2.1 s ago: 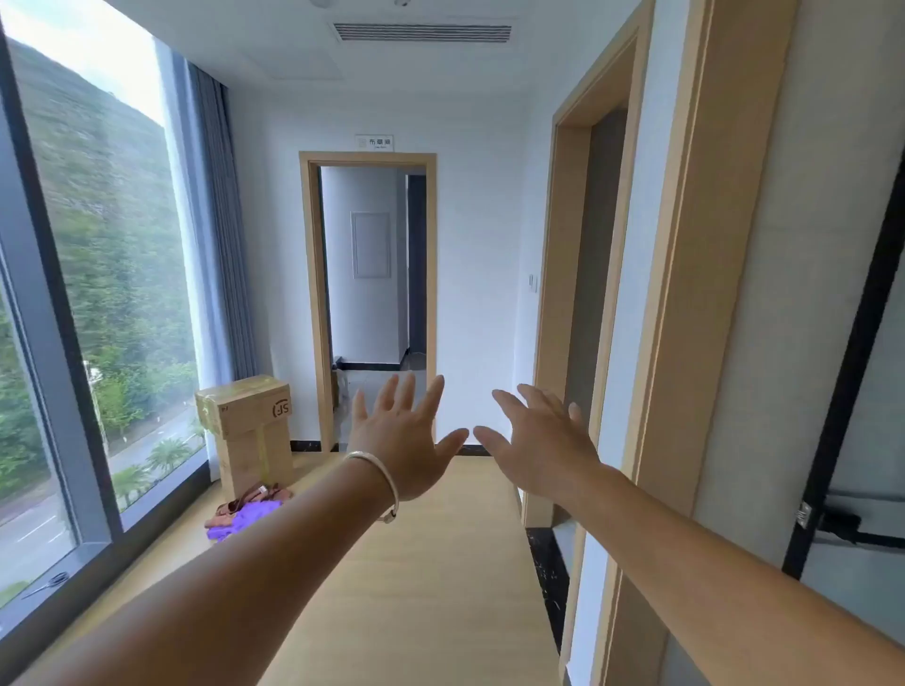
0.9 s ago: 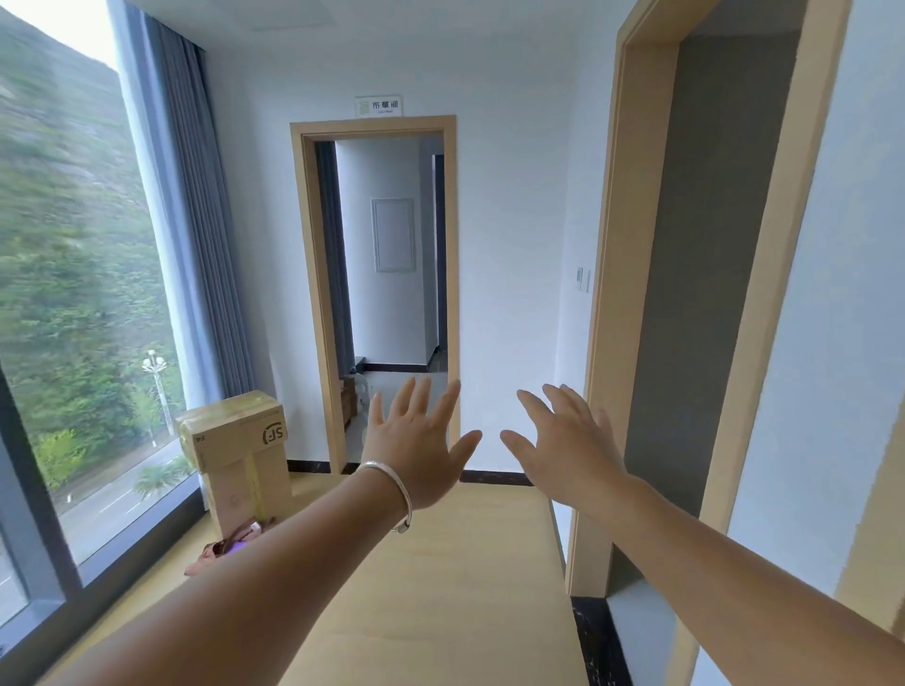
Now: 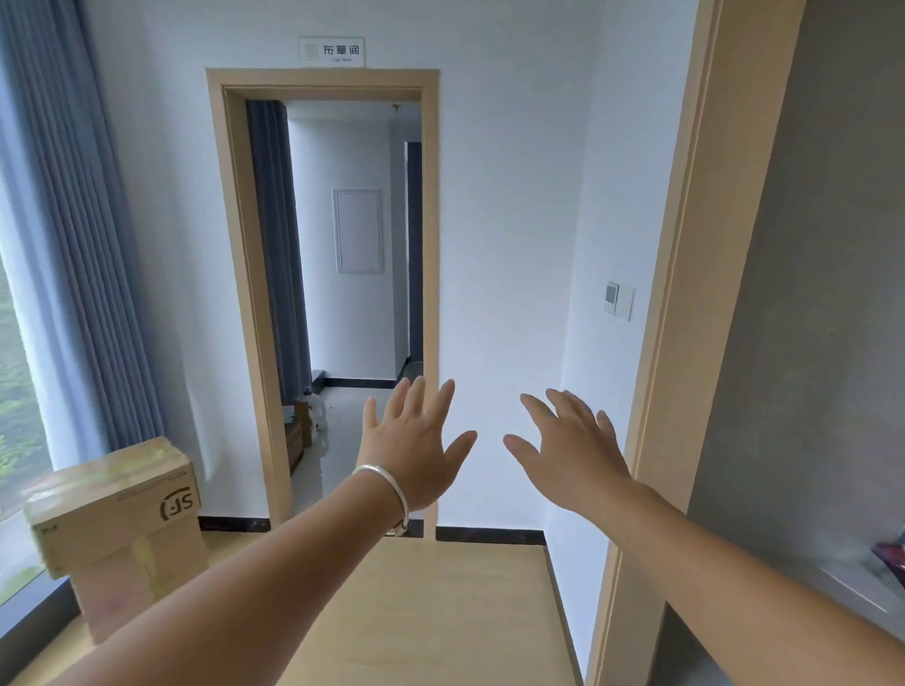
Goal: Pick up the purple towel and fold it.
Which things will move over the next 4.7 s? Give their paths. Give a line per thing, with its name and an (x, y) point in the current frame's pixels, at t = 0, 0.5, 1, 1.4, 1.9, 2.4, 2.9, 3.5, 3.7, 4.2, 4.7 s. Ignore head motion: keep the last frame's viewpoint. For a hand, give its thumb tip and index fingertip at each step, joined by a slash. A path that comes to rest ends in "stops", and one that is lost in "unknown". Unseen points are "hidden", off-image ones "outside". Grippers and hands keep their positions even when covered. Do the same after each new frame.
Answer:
left hand: (472, 428)/(449, 375) (461, 342)/(444, 314) (412, 329)/(399, 311) (341, 327)/(326, 313) (200, 358)/(171, 350) (158, 440)/(122, 445) (148, 542)/(114, 559) outside outside outside outside
right hand: (511, 429)/(526, 390) (482, 343)/(488, 323) (430, 322)/(434, 308) (352, 325)/(354, 313) (217, 353)/(206, 344) (182, 426)/(165, 424) (167, 510)/(151, 510) (148, 673)/(128, 674) outside (136, 681)/(110, 685) (190, 667)/(182, 669)

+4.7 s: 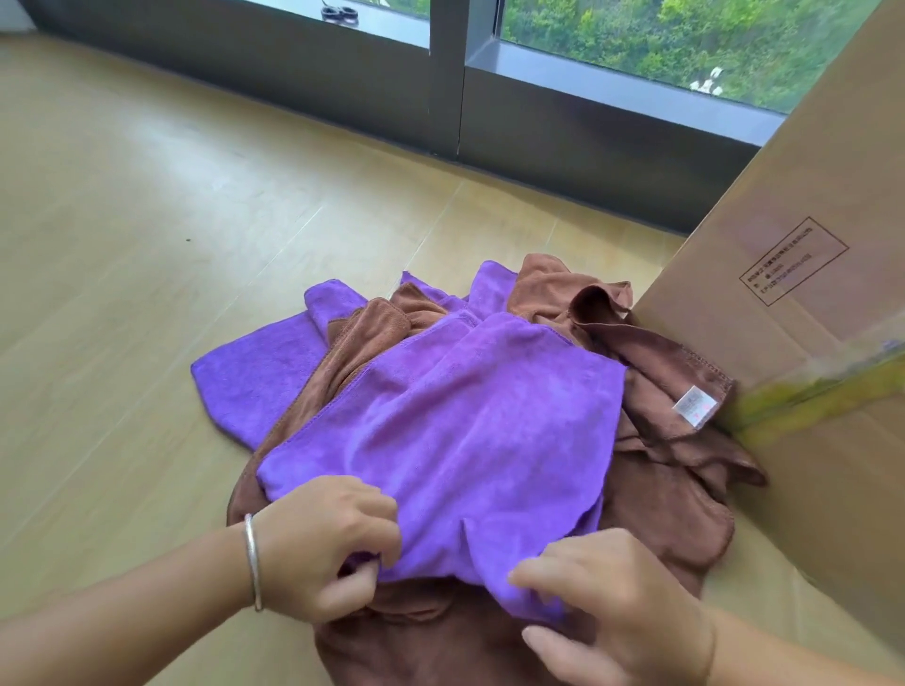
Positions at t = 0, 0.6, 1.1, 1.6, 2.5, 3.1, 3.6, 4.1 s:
purple towel: (460, 446) (465, 466) (471, 467) (488, 463) (491, 460) (455, 200) hidden hidden
left hand: (366, 565)/(384, 569) (456, 332)/(449, 324) (459, 323)/(458, 312) (471, 332)/(460, 328) (437, 284)/(439, 288) (122, 21)/(138, 2) unknown
right hand: (525, 610)/(518, 577) (576, 369)/(582, 330) (579, 374)/(591, 350) (615, 328)/(616, 331) (618, 304)/(613, 310) outside unknown

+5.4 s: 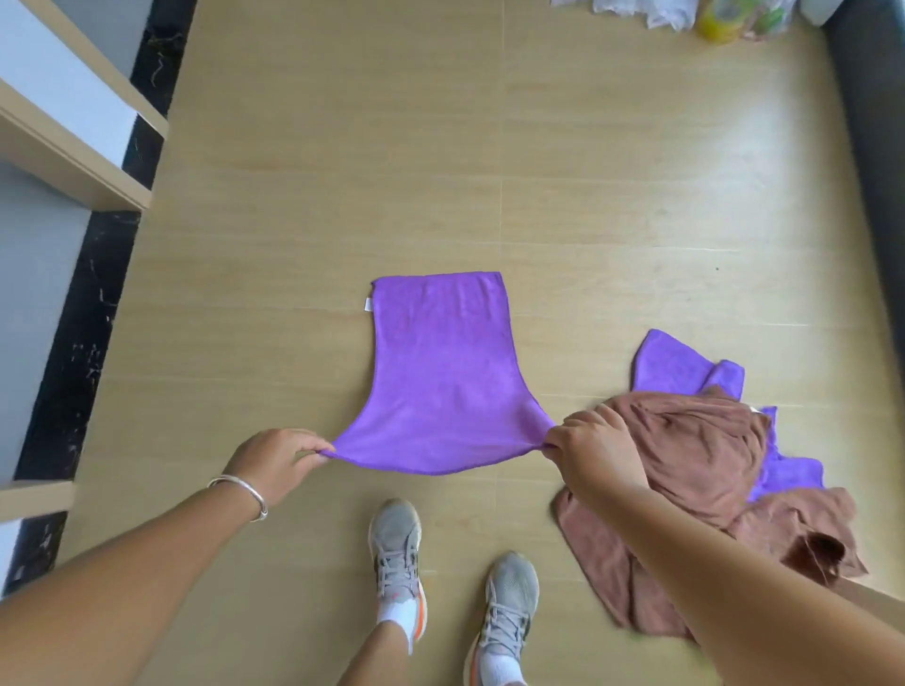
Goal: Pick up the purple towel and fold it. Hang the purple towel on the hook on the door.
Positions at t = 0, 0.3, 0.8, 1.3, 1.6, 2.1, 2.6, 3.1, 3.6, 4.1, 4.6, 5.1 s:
purple towel: (443, 382) (435, 406) (433, 387) (445, 374) (445, 372) (446, 362) (443, 351) (442, 350) (440, 344) (418, 369) outside hidden
left hand: (323, 460)/(333, 460) (327, 513)/(335, 516) (352, 373)/(353, 378) (372, 301)/(374, 306) (417, 351)/(410, 323) (430, 365)/(421, 336) (428, 418)/(429, 382) (405, 412)/(415, 398) (392, 397)/(401, 381) (329, 330)/(340, 312) outside unknown
right hand: (542, 443)/(548, 448) (534, 502)/(545, 506) (518, 364)/(513, 367) (502, 293)/(501, 292) (466, 342)/(471, 317) (458, 352)/(468, 326) (462, 414)/(459, 384) (478, 412)/(470, 392) (476, 394)/(468, 379) (483, 314)/(474, 303) outside unknown

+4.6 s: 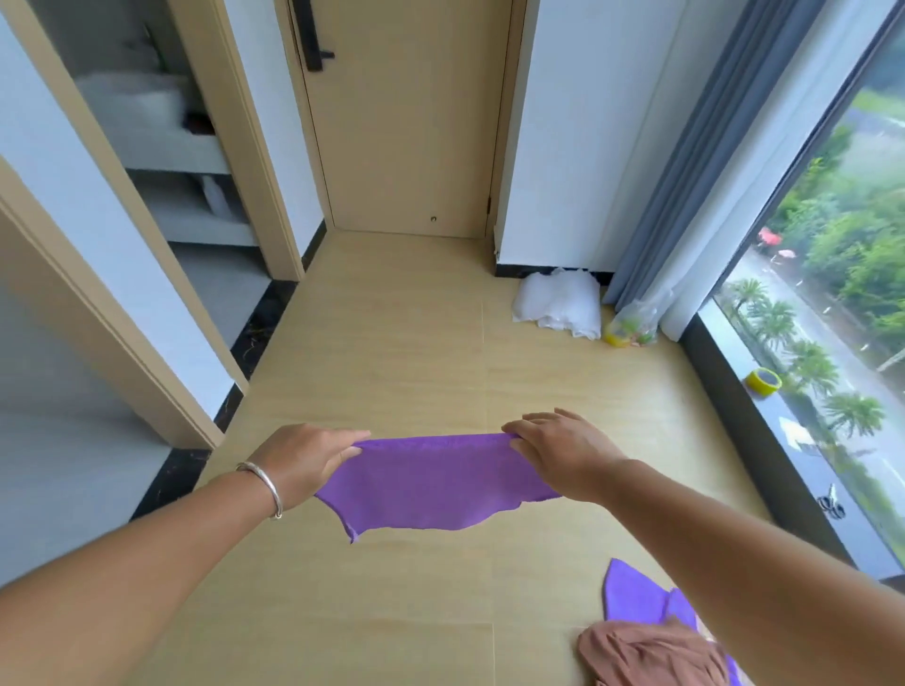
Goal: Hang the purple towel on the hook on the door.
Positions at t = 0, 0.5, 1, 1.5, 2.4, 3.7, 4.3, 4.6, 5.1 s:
purple towel: (436, 481) (411, 261) hidden hidden outside outside outside outside outside
left hand: (356, 445)/(370, 430) (255, 111)/(261, 151) outside unknown
right hand: (515, 433)/(505, 430) (564, 102)/(581, 152) outside unknown

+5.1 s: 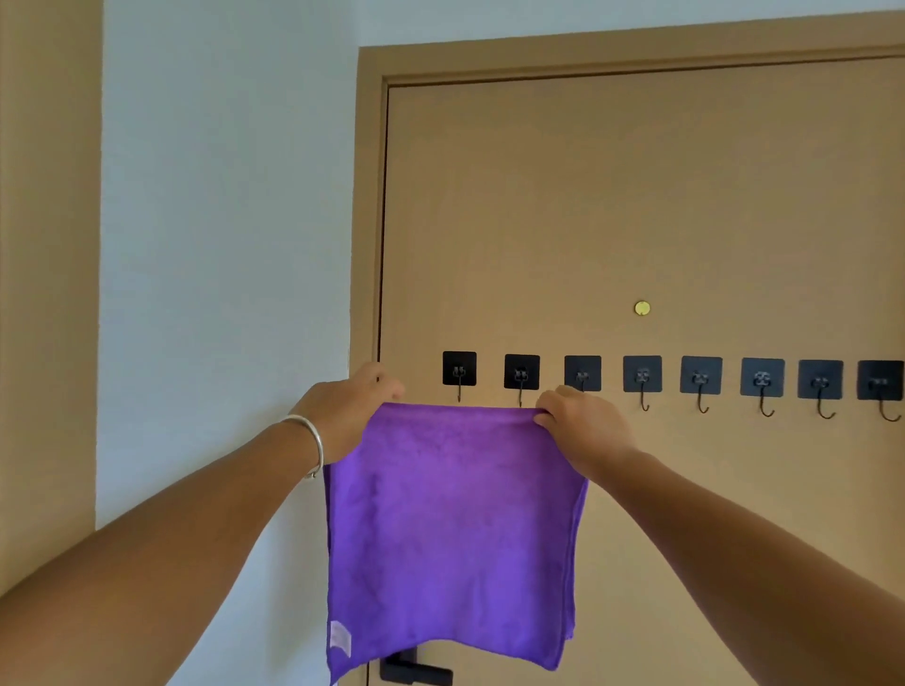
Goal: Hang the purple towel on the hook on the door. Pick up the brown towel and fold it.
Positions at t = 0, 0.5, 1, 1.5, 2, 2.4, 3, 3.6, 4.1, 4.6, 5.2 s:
purple towel: (452, 530) (466, 465) (458, 450) (452, 474) (447, 470) (458, 478) hidden hidden hidden hidden hidden
left hand: (343, 419)/(396, 400) (413, 389)/(434, 372) (416, 398)/(436, 370) (426, 455)/(447, 428) (414, 442)/(422, 442) (508, 384)/(512, 358) (821, 445)/(831, 408) outside unknown
right hand: (538, 408)/(541, 410) (524, 388)/(496, 386) (502, 386)/(494, 385) (480, 436)/(477, 430) (477, 444)/(469, 437) (533, 421)/(522, 405) (886, 488)/(879, 459) unknown

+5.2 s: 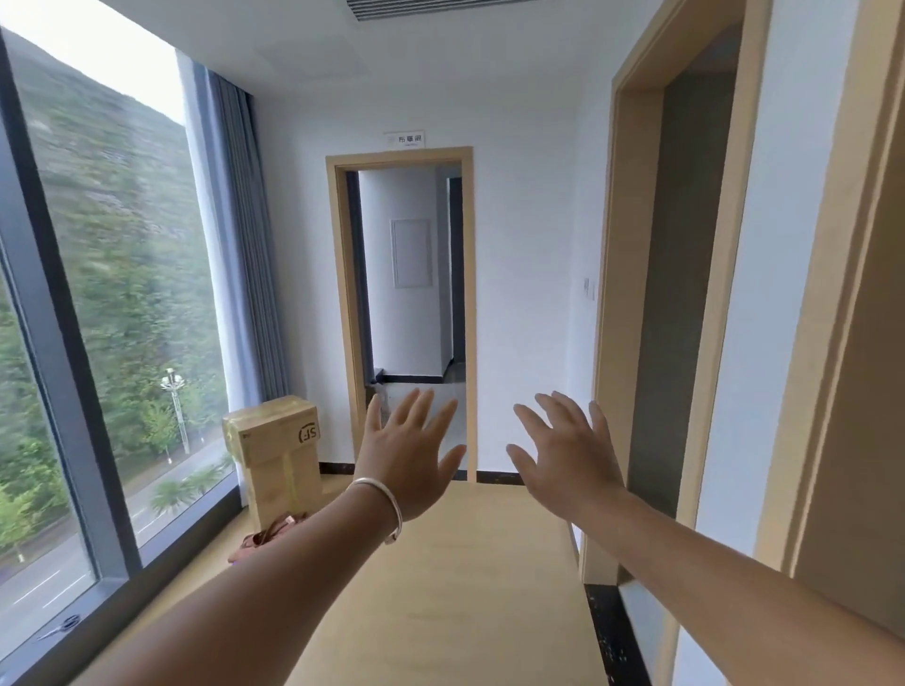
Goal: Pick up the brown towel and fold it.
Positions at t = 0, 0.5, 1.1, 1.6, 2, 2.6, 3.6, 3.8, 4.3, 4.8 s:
left hand: (465, 443)/(455, 395) (423, 371)/(419, 343) (433, 346)/(429, 327) (429, 327)/(426, 312) (415, 306)/(413, 293) (371, 311)/(365, 301) (273, 354)/(259, 348) (253, 381)/(237, 378) (250, 444)/(233, 448) (279, 524)/(265, 530)
right hand: (511, 441)/(517, 403) (458, 370)/(467, 346) (454, 340)/(459, 324) (447, 324)/(451, 313) (431, 302)/(433, 291) (382, 306)/(381, 298) (287, 346)/(276, 339) (270, 368)/(258, 362) (259, 430)/(246, 429) (293, 501)/(283, 501)

